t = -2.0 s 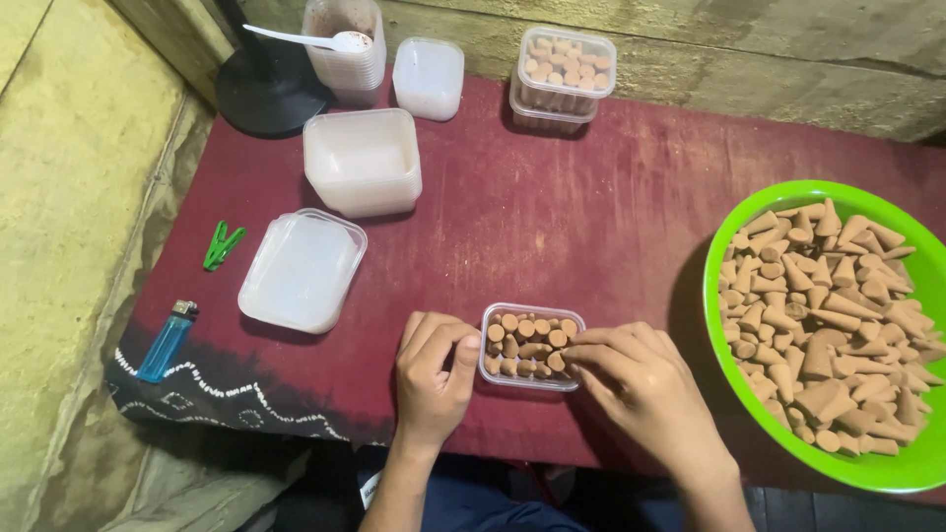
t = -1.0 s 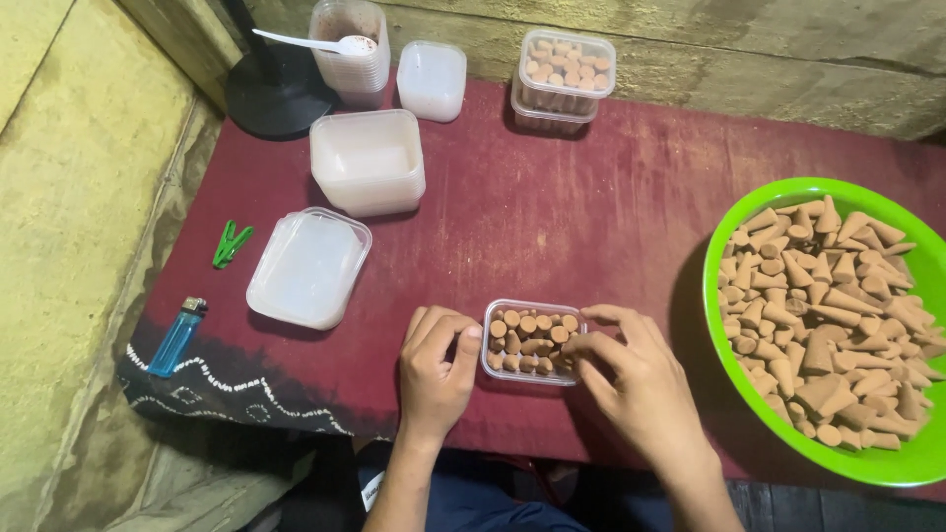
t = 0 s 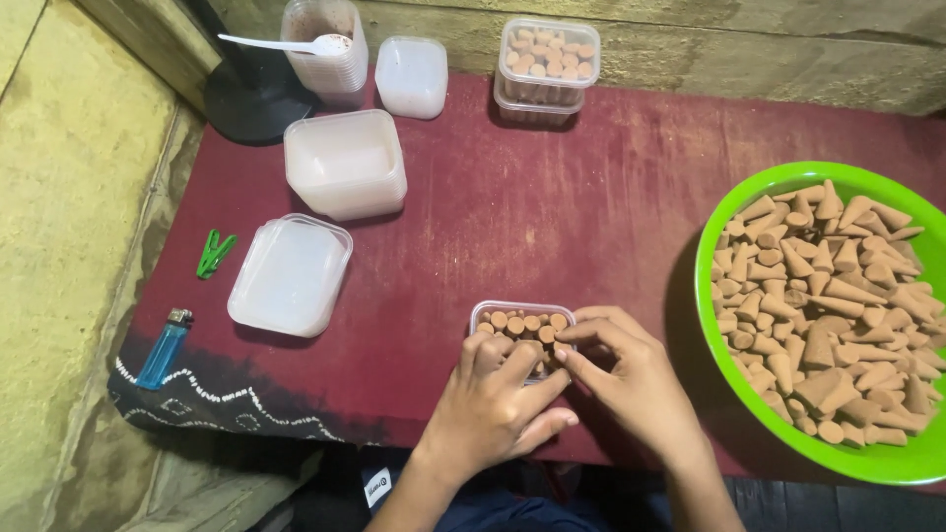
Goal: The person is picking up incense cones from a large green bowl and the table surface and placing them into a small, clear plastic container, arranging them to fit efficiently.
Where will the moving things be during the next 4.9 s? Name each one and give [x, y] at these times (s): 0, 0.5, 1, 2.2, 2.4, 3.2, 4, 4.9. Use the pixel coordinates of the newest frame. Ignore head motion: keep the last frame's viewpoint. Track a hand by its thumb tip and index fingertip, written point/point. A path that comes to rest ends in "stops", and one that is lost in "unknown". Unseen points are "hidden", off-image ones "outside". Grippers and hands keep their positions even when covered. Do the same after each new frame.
left hand: [580, 414]/[562, 375] [580, 406]/[561, 363] [576, 408]/[554, 362] [437, 349]/[438, 363] [447, 363]/[434, 391] [726, 418]/[727, 425] [724, 330]/[731, 337] [753, 382]/[777, 366]
right hand: [564, 355]/[560, 343] [567, 349]/[561, 344] [561, 347]/[563, 295] [599, 341]/[588, 311] [596, 340]/[586, 317] [839, 440]/[814, 421] [839, 396]/[814, 374] [802, 402]/[799, 377]

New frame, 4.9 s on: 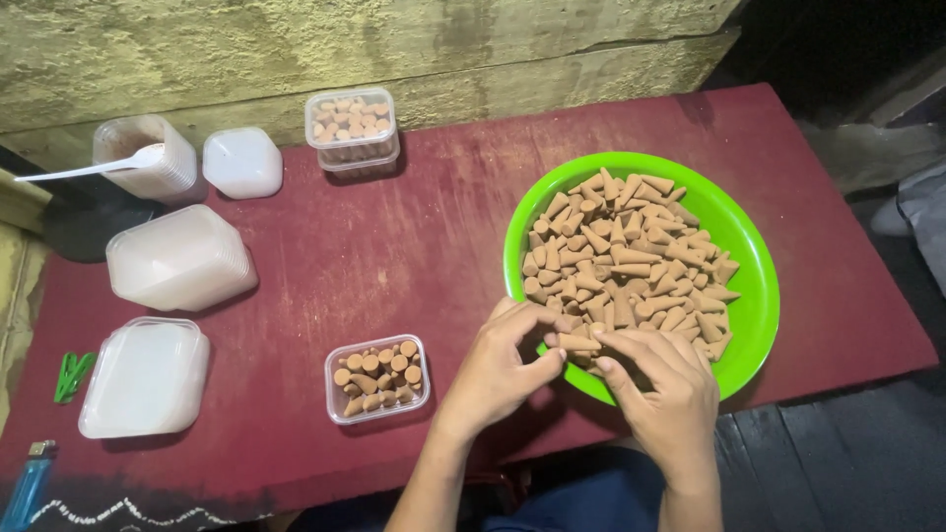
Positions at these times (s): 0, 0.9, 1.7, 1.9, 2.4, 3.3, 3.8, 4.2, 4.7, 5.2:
tan incense cone: [578, 343] [492, 419] [408, 427] [392, 412] [398, 405] [403, 397] stops
left hand: [555, 353]/[570, 333] [467, 427]/[468, 411] [371, 457]/[381, 447] [366, 425]/[361, 421] [364, 423]/[360, 416] [401, 399]/[399, 400] [369, 396]/[370, 388] [314, 389]/[312, 381] [341, 384]/[325, 363] [335, 384]/[325, 364]
right hand: [601, 358]/[598, 336] [510, 433]/[517, 406] [425, 433]/[425, 420] [409, 422]/[405, 409] [416, 412]/[420, 377] [439, 371]/[438, 338] [427, 381]/[433, 334] [419, 394]/[430, 324] [421, 391]/[421, 326] [416, 389]/[419, 328]

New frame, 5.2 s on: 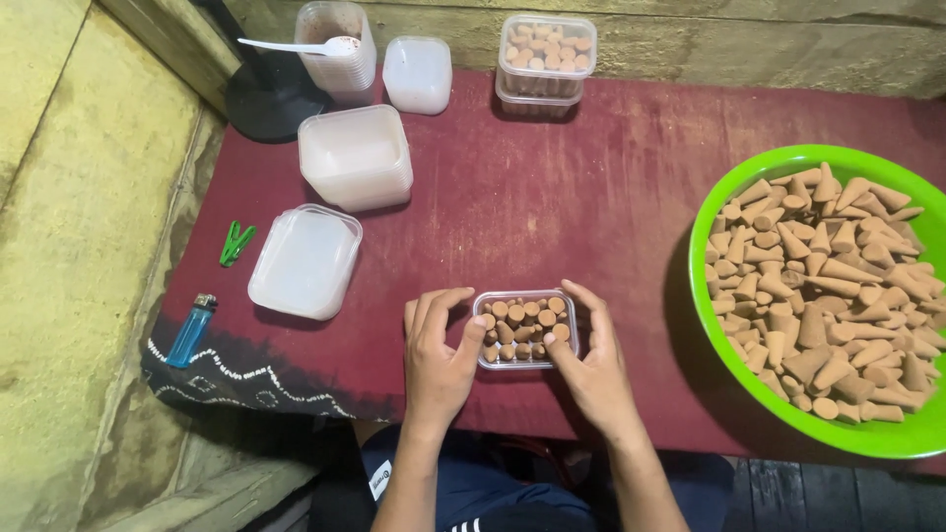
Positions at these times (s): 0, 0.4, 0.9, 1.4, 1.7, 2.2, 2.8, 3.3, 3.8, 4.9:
left hand: [481, 317]/[473, 295] [488, 339]/[490, 322] [498, 346]/[502, 325] [496, 373]/[503, 326] [476, 361]/[483, 315] [492, 367]/[501, 319] [495, 383]/[511, 332] [469, 376]/[493, 319] [462, 318]/[465, 301] [466, 315]/[466, 299]
right hand: [549, 345]/[566, 285] [562, 346]/[550, 326] [538, 353]/[530, 335] [542, 353]/[528, 331] [571, 346]/[558, 319] [559, 348]/[541, 329] [547, 348]/[527, 333] [546, 351]/[531, 333] [573, 337]/[573, 303] [578, 339]/[573, 297]

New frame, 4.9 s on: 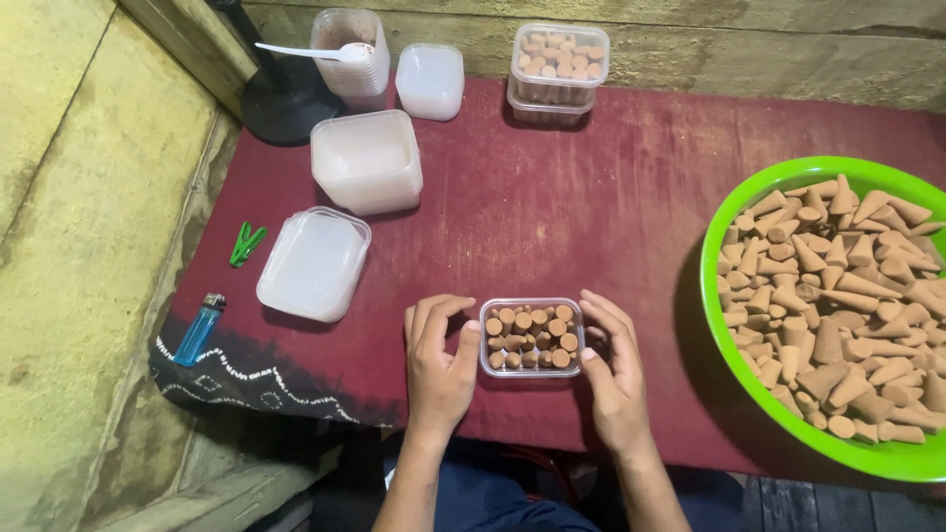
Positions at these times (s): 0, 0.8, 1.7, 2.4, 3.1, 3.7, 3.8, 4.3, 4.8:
tan incense cone: hidden hidden hidden hidden [860, 384] [703, 394] [671, 396] [567, 374] [558, 352]
left hand: [472, 322]/[473, 306] [574, 363]/[582, 354] [793, 325]/[803, 313] [829, 278]/[866, 257] [836, 388]/[864, 370] [691, 411]/[694, 380] [655, 400]/[661, 384] [556, 380]/[548, 370] [542, 362]/[535, 341]
right hand: [586, 349]/[581, 306] [791, 445]/[762, 438] [882, 379]/[845, 325] [872, 365]/[893, 303] [908, 399]/[891, 373] [716, 404]/[732, 393] [684, 408]/[701, 400] [584, 381]/[591, 372] [582, 364]/[582, 362]

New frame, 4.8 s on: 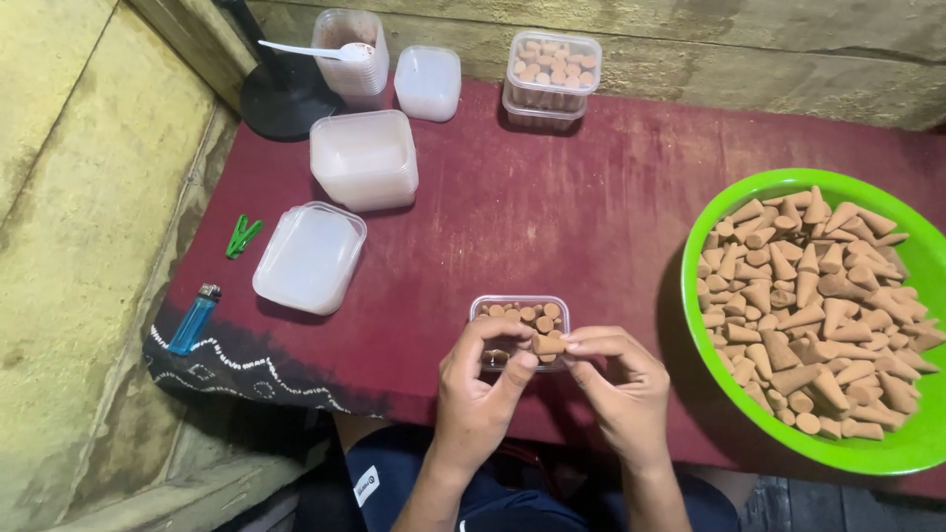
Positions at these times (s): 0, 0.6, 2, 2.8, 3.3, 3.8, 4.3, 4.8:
tan incense cone: [547, 344] [506, 328] [511, 332] [503, 334] stops
left hand: [532, 353]/[526, 333] [492, 328]/[492, 325] [492, 307]/[511, 298] [484, 324]/[484, 308] [507, 336]/[497, 316] [495, 331]/[498, 313] stops
right hand: [570, 357]/[569, 354] [568, 339]/[554, 324] [567, 340]/[554, 322] [567, 341]/[549, 325] [540, 381]/[523, 343] [532, 382]/[517, 340] [531, 380]/[517, 340] [535, 373]/[523, 343]

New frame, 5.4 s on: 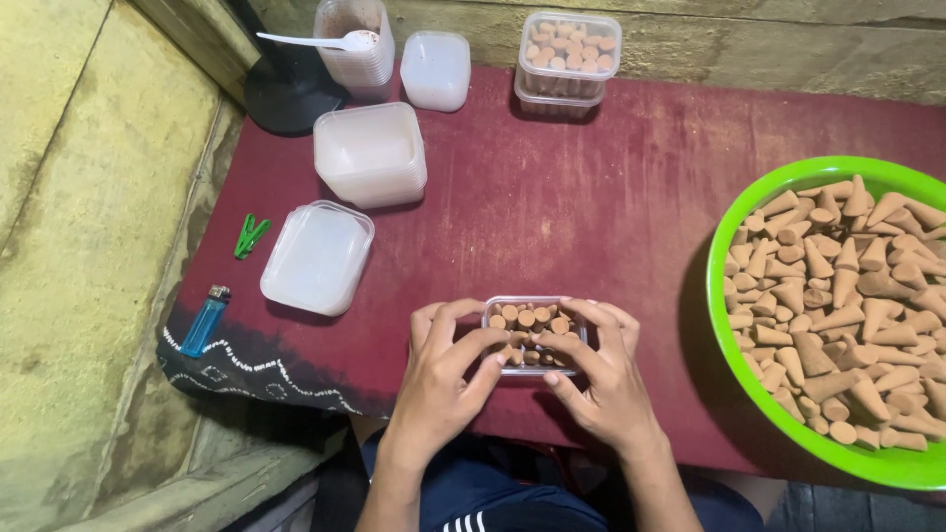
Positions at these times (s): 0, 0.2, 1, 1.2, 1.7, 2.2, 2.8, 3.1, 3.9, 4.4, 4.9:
left hand: [503, 352]/[509, 338] [491, 347]/[500, 337] [513, 350]/[500, 339] [504, 341]/[499, 334] [538, 338]/[537, 334] [558, 340]/[552, 332] [555, 347]/[555, 338] [562, 346]/[551, 344] [502, 336]/[499, 304] [478, 321]/[485, 291] [478, 309]/[484, 299]
right hand: [548, 371]/[538, 341] [547, 371]/[537, 339] [545, 369]/[538, 339] [546, 368]/[538, 335] [574, 334]/[573, 295] [571, 334]/[564, 297] [569, 334]/[560, 301] [569, 334]/[560, 303] [557, 337]/[568, 289] [579, 349]/[581, 341] [557, 348]/[558, 330]

